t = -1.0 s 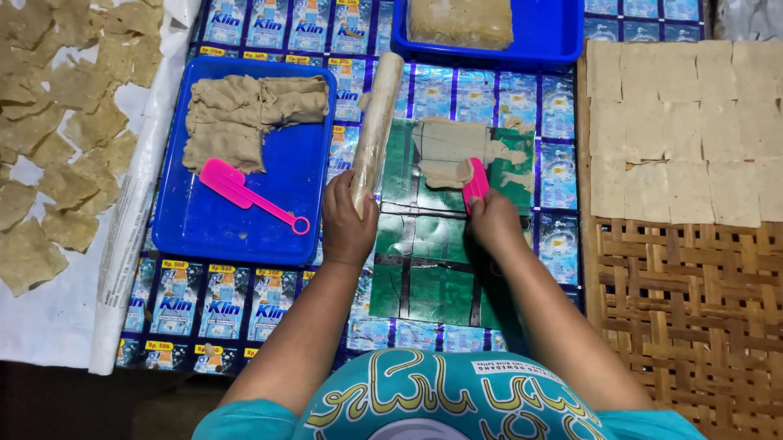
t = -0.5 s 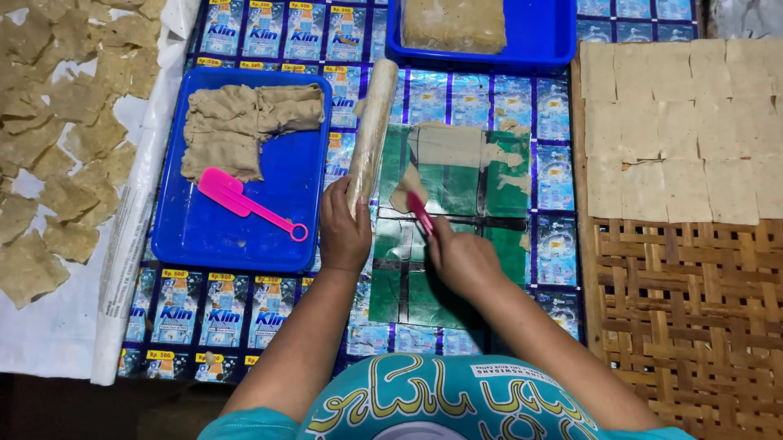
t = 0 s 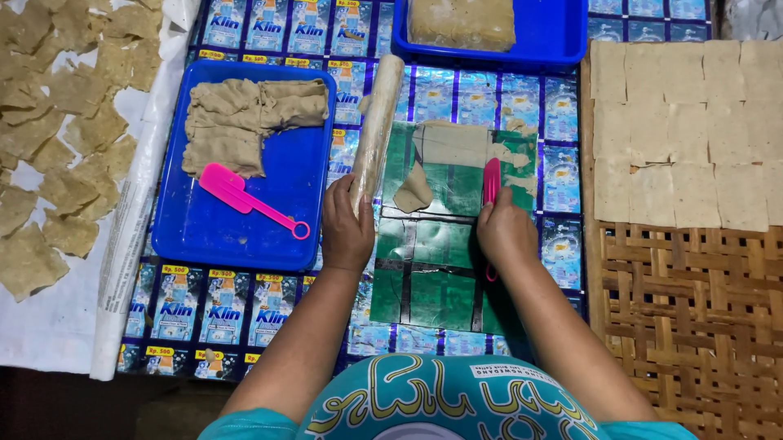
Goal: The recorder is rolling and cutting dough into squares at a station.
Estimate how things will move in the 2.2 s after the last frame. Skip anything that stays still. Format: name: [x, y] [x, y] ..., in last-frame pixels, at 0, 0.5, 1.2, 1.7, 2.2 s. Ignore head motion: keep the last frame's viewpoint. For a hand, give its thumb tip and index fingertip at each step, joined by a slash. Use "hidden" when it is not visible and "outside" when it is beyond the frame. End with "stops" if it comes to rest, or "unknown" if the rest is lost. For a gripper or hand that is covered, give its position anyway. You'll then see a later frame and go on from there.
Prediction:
pink plastic spatula: [492, 191] [493, 164] [424, 199] [528, 134] [517, 132]
right hand: [489, 206]/[498, 206] [490, 181]/[498, 180] [428, 219]/[435, 214] [540, 144]/[537, 137] [532, 138]/[526, 138]

